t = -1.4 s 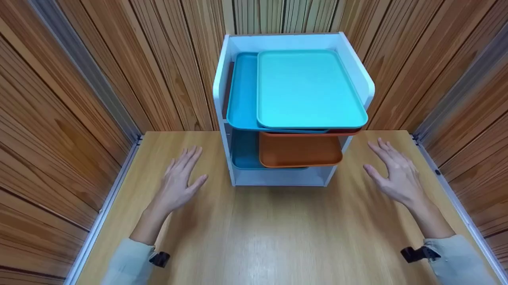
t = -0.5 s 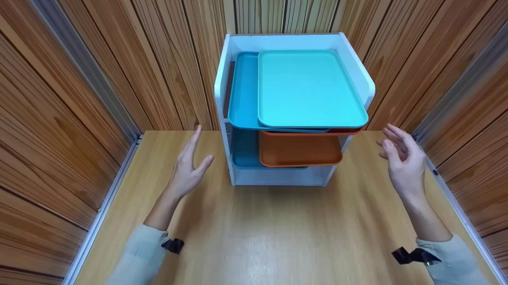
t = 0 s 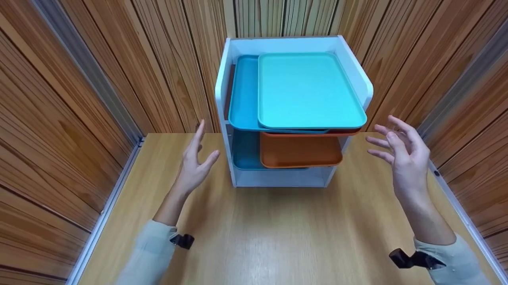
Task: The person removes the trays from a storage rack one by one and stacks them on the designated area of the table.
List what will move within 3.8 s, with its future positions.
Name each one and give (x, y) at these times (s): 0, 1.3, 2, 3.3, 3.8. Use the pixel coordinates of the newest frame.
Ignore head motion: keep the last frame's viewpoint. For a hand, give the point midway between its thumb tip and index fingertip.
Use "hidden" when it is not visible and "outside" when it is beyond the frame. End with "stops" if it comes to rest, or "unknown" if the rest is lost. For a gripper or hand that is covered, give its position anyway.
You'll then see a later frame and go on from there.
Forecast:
left hand: (214, 136) (228, 128) stops
right hand: (391, 124) (393, 116) (381, 115) (355, 114) (359, 112)

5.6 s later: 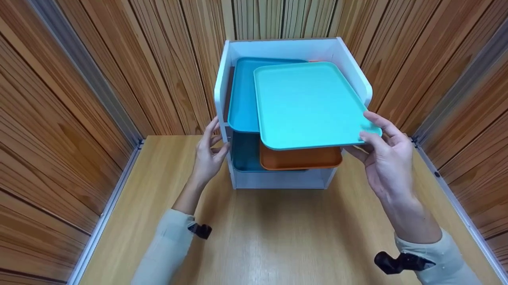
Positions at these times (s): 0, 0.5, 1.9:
mint green tray: (310, 105) (311, 111) (313, 127)
right hand: (366, 121) (381, 124) (386, 117)

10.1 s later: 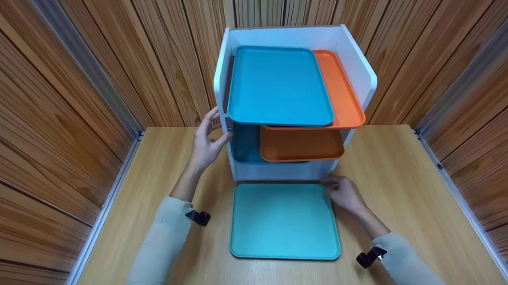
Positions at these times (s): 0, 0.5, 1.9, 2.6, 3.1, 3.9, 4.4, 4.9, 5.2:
blue tray: (278, 85) (278, 85) (278, 85) (278, 85) (278, 85) (278, 85) (279, 85) (285, 85) (290, 86)
right hand: (328, 187) (329, 182) (342, 167) (342, 147) (337, 123) (323, 121) (324, 126) (330, 121) (329, 119)

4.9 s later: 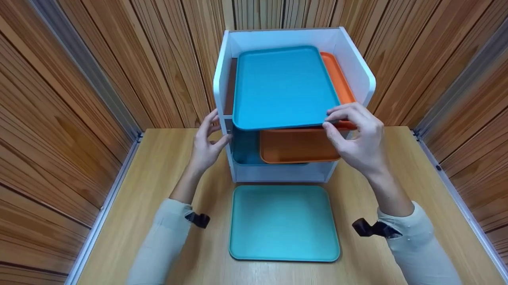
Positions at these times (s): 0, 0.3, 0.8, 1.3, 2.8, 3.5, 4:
blue tray: (284, 87) (289, 88) (297, 92) (305, 89) (302, 103) (310, 109) (316, 118)
right hand: (329, 123) (328, 121) (343, 119) (359, 112) (373, 108) (389, 114) (397, 119)

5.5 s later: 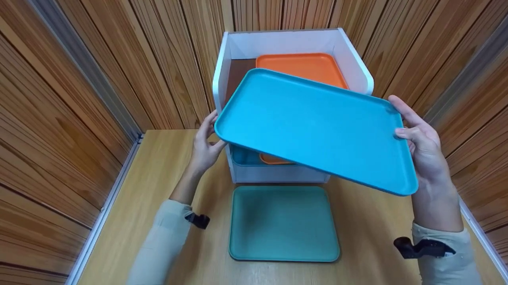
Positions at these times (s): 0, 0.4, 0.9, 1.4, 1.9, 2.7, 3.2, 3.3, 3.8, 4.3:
blue tray: (317, 127) (315, 137) (313, 156) (311, 182) (308, 199) (308, 196) (306, 197) (305, 198) (302, 210) (301, 221)
right hand: (397, 113) (388, 120) (385, 129) (382, 141) (374, 153) (369, 157) (364, 161) (363, 163) (356, 172) (352, 181)

